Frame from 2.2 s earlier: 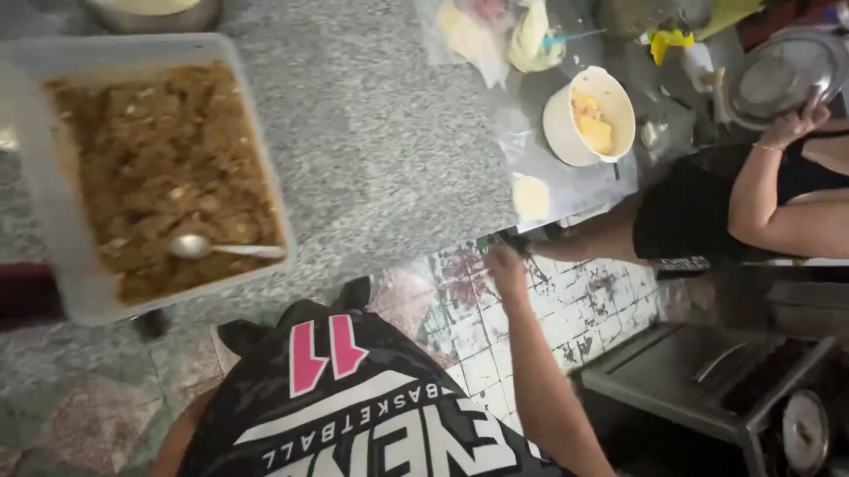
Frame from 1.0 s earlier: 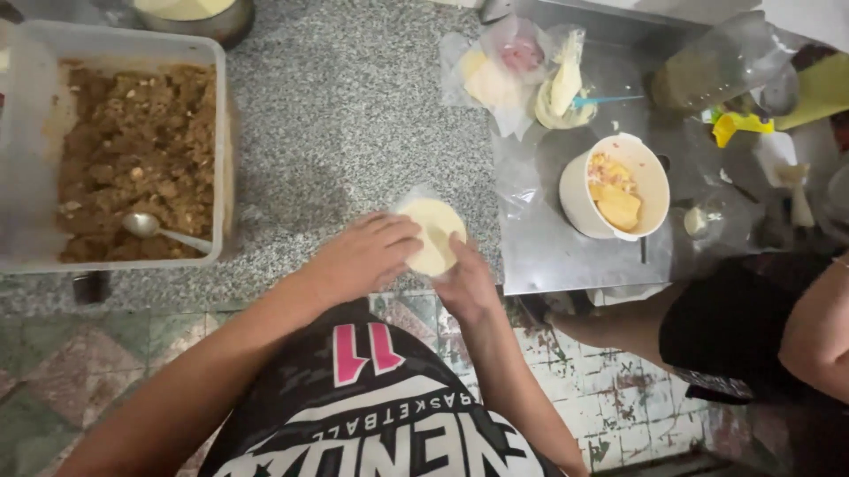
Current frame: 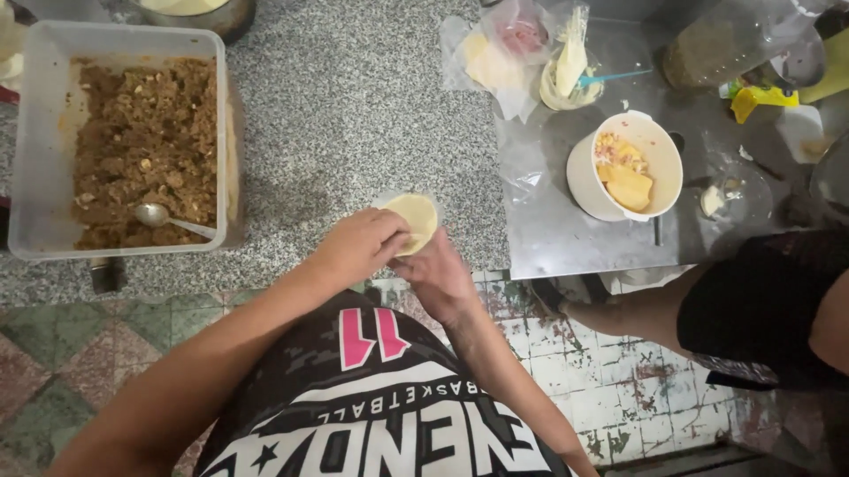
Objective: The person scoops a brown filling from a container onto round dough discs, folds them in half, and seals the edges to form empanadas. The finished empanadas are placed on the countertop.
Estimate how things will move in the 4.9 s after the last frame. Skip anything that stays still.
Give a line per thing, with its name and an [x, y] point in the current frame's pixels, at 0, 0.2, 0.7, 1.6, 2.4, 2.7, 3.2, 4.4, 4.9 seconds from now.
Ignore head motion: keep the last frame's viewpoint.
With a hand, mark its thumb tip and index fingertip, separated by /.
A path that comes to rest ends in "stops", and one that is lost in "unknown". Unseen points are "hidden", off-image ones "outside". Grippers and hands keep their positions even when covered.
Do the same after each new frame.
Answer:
stack of round dough discs: [410, 224] [408, 230] [414, 251] [472, 245] stops
single dough disc (empanada wrapper): hidden [406, 238] [378, 227] [364, 229] [389, 238] [444, 232] [519, 201] [601, 257] [347, 203]
left hand: [407, 240]/[404, 237] [401, 230]/[402, 229] [376, 225]/[375, 222] [368, 212]/[370, 207] [406, 212]/[402, 213] [461, 210]/[458, 214] [522, 203]/[522, 203] [504, 168]/[525, 146] [318, 182]/[344, 177]
right hand: [444, 221]/[409, 213] [411, 242]/[408, 224] [417, 247]/[422, 234] [384, 232]/[396, 197] [431, 210]/[394, 209] [469, 208]/[447, 206] [539, 200]/[512, 196] [608, 260]/[612, 245] [369, 182]/[355, 148]

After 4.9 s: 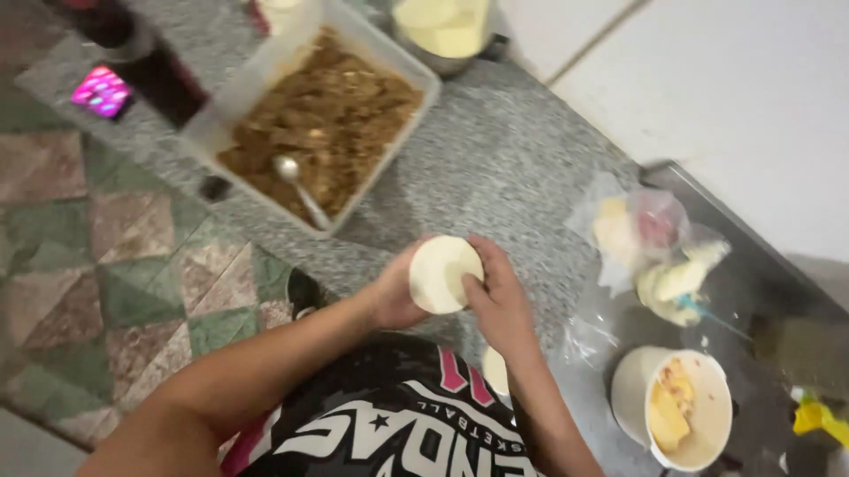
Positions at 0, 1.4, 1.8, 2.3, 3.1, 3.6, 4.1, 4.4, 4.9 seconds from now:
single dough disc (empanada wrapper): [444, 274] [191, 163] [183, 161] [186, 159] [190, 162] [190, 164] [187, 160] [183, 163] [179, 158]
metal spoon: [300, 187] hidden [326, 109] hidden hidden hidden [293, 133] [303, 127] [318, 119]
left hand: [436, 243]/[457, 250] [154, 131]/[215, 129] [145, 126]/[211, 126] [148, 125]/[212, 125] [151, 128]/[212, 127] [149, 127]/[213, 128] [148, 125]/[211, 125] [146, 127]/[209, 127] [136, 124]/[202, 122]
right hand: [476, 273]/[484, 237] [301, 203]/[312, 209] [349, 123]/[340, 119] [336, 151]/[335, 155] [320, 139]/[321, 141] [360, 143]/[356, 142] [318, 162]/[314, 161] [334, 148]/[324, 151] [323, 164]/[310, 157]

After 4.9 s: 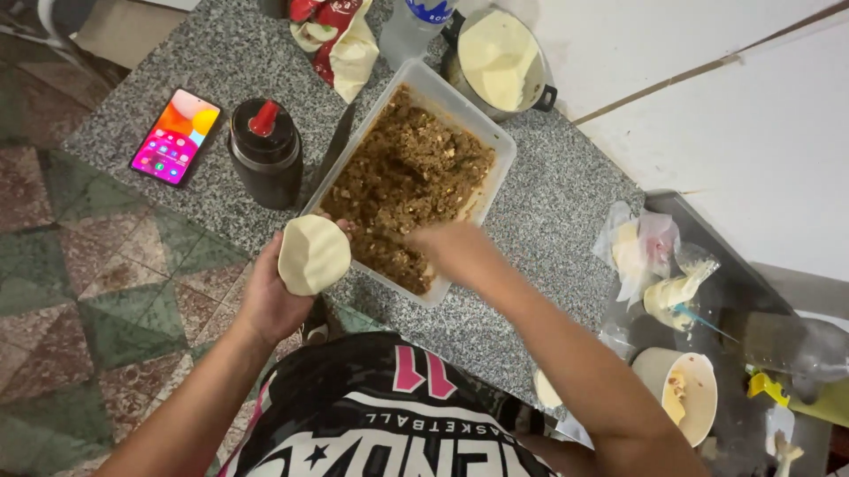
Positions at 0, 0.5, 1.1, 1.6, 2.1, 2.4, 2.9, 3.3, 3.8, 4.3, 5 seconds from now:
single dough disc (empanada wrapper): [313, 254] [315, 248] [319, 243] [319, 244] [319, 238] [329, 237] [340, 235] [328, 238] [327, 240] [326, 237] [338, 222]
metal spoon: [417, 193] [432, 185] [424, 192] [418, 199] [442, 203] [522, 276] hidden hidden hidden [417, 207] [425, 198]
left hand: [277, 229]/[324, 213] [278, 224]/[326, 210] [282, 218]/[330, 202] [284, 215]/[332, 201] [284, 209]/[331, 197] [293, 209]/[341, 198] [309, 197]/[349, 198] [293, 210]/[338, 200] [289, 213]/[338, 200] [291, 210]/[337, 197] [306, 190]/[347, 177]
right hand: [437, 244]/[416, 233] [453, 220]/[445, 218] [426, 227]/[414, 220] [433, 201]/[429, 199] [472, 207]/[463, 203] [585, 258]/[551, 264] [719, 248]/[672, 286] [466, 222]/[456, 220] [432, 228]/[431, 227] [424, 209]/[419, 205] [441, 215]/[429, 204]

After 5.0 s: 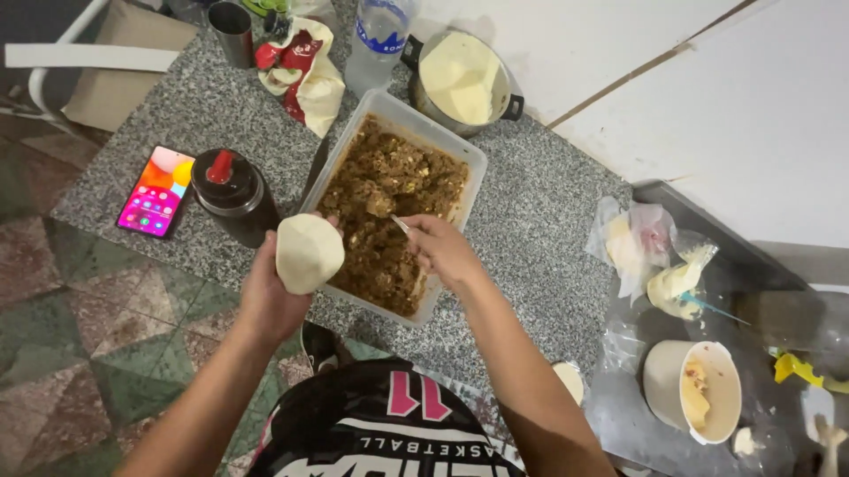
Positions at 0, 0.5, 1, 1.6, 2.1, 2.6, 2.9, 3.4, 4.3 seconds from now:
single dough disc (empanada wrapper): [309, 253] [387, 193] [378, 195] [375, 194] [362, 202] [409, 233] [462, 254] [540, 298] [587, 361]
metal spoon: [395, 219] [394, 203] [394, 213] [403, 212] [398, 261] [401, 273] stops
left hand: [272, 226]/[315, 208] [352, 173]/[381, 173] [340, 165]/[377, 162] [345, 169]/[370, 173] [335, 175]/[366, 174] [404, 189]/[414, 202] [456, 243]/[453, 229] [538, 293]/[539, 279] [595, 351]/[597, 351]
right hand: [414, 233]/[403, 224] [407, 247]/[403, 215] [408, 248]/[400, 214] [421, 232]/[412, 205] [421, 282]/[417, 275] [435, 225]/[433, 228] [479, 266]/[471, 262] [529, 294]/[529, 285] [604, 363]/[595, 354]

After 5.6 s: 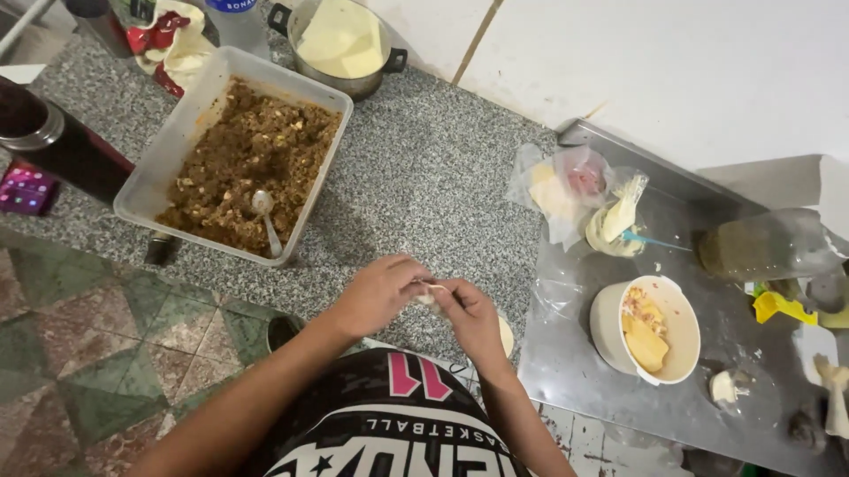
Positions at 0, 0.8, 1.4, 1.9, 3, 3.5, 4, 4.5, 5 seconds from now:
single dough disc (empanada wrapper): [427, 291] [375, 281] [358, 275] [409, 300] [478, 340] [464, 329] [433, 310] [403, 294] [370, 262]
left hand: [429, 291]/[428, 283] [374, 264]/[379, 262] [355, 265]/[371, 260] [401, 287]/[423, 270] [475, 345]/[481, 337] [471, 307]/[469, 314] [448, 289]/[444, 301] [412, 271]/[416, 275] [377, 239]/[379, 247]
right hand: [436, 292]/[432, 294] [372, 269]/[377, 259] [376, 265]/[376, 261] [417, 290]/[414, 281] [503, 328]/[499, 316] [488, 322]/[487, 313] [455, 301]/[453, 296] [414, 293]/[421, 288] [382, 266]/[389, 264]

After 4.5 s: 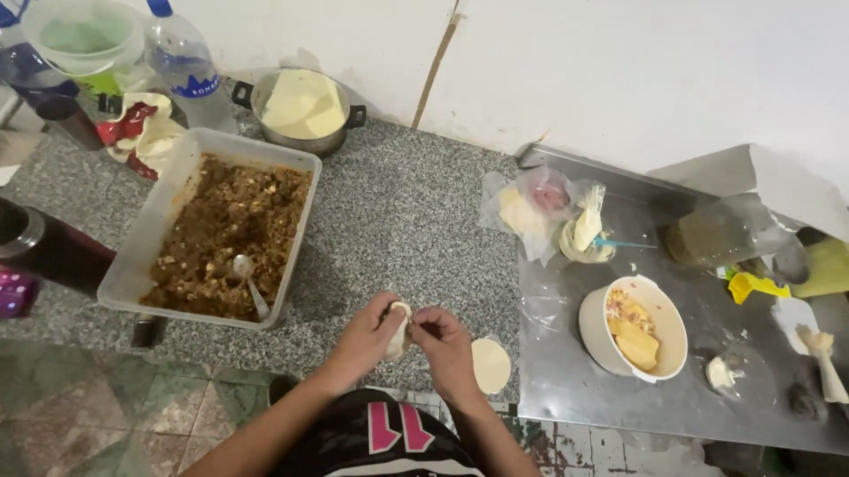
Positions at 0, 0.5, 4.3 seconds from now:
single dough disc (empanada wrapper): [397, 330] [360, 304] [719, 353]
metal pot with black handles: [301, 111] [301, 111] [802, 354]
left hand: [402, 305]/[406, 310] [363, 281]/[367, 288] [728, 371]/[734, 392]
right hand: [406, 326]/[413, 321] [372, 306]/[378, 303] [820, 390]/[794, 384]

